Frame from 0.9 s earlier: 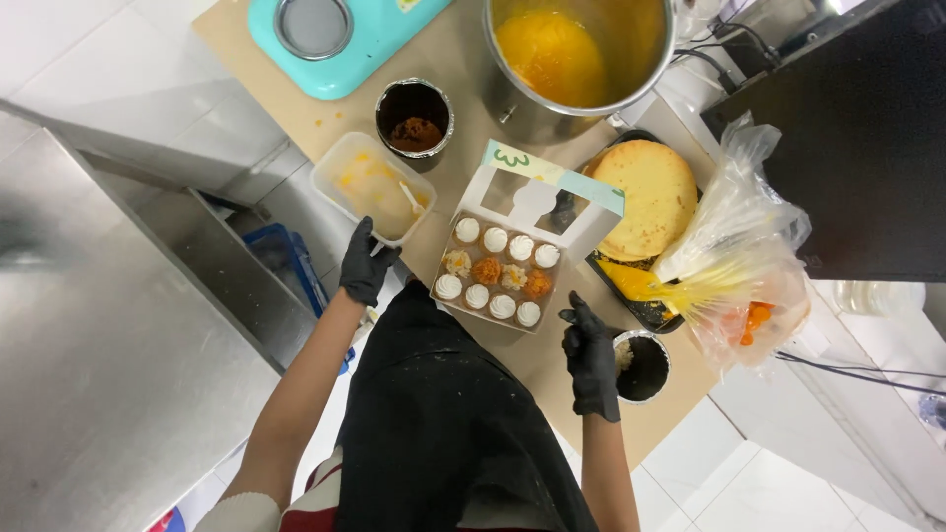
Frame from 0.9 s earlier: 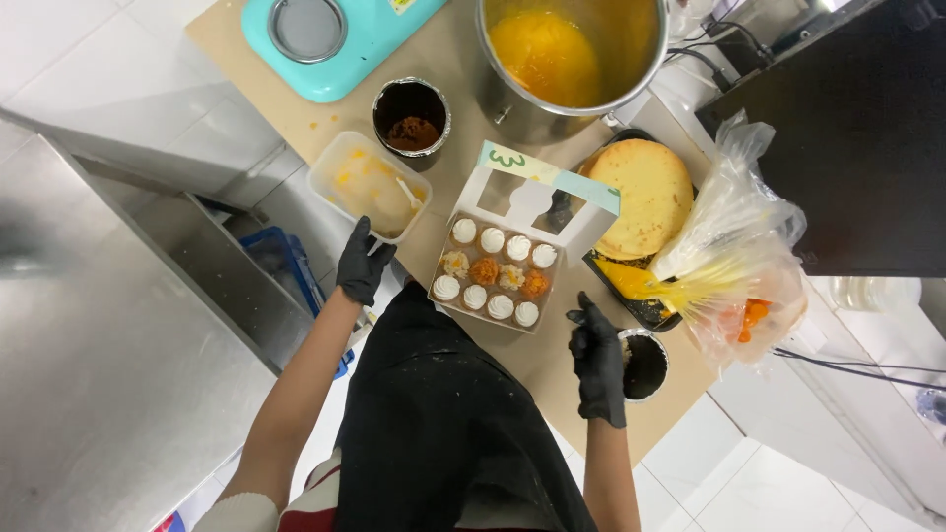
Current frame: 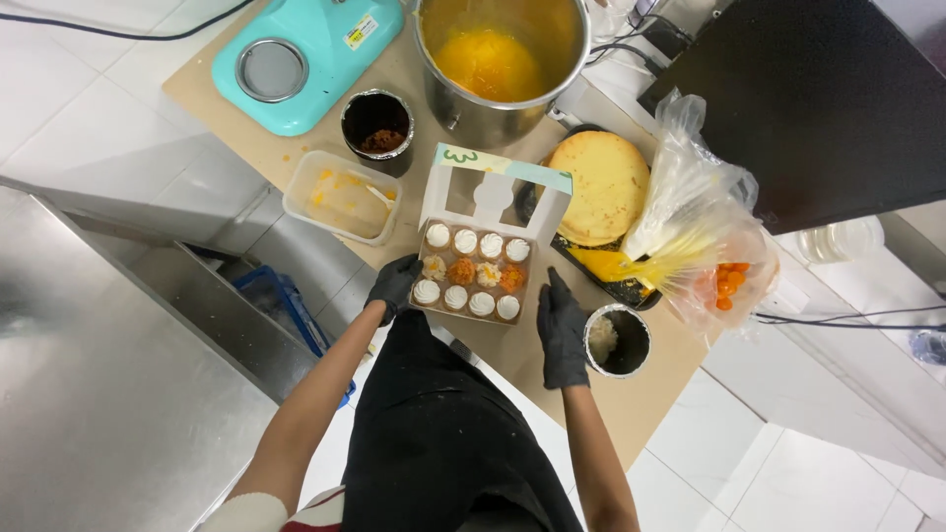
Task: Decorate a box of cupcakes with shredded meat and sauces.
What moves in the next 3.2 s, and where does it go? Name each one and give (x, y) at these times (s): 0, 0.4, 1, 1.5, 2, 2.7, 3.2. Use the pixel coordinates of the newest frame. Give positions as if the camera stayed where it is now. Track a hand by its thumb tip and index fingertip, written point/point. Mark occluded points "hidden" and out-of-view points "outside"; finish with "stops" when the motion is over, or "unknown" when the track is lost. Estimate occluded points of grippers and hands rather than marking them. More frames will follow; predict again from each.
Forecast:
open box of cupcakes: (477, 253) (490, 255) (469, 324) (417, 372) outside outside outside
left hand: (422, 263)/(421, 258) (432, 265)/(431, 259) (414, 319)/(423, 314) (373, 374)/(391, 382) unknown
right hand: (548, 288)/(553, 271) (538, 275)/(537, 268) (510, 367)/(508, 357) (467, 416)/(471, 407) outside outside outside

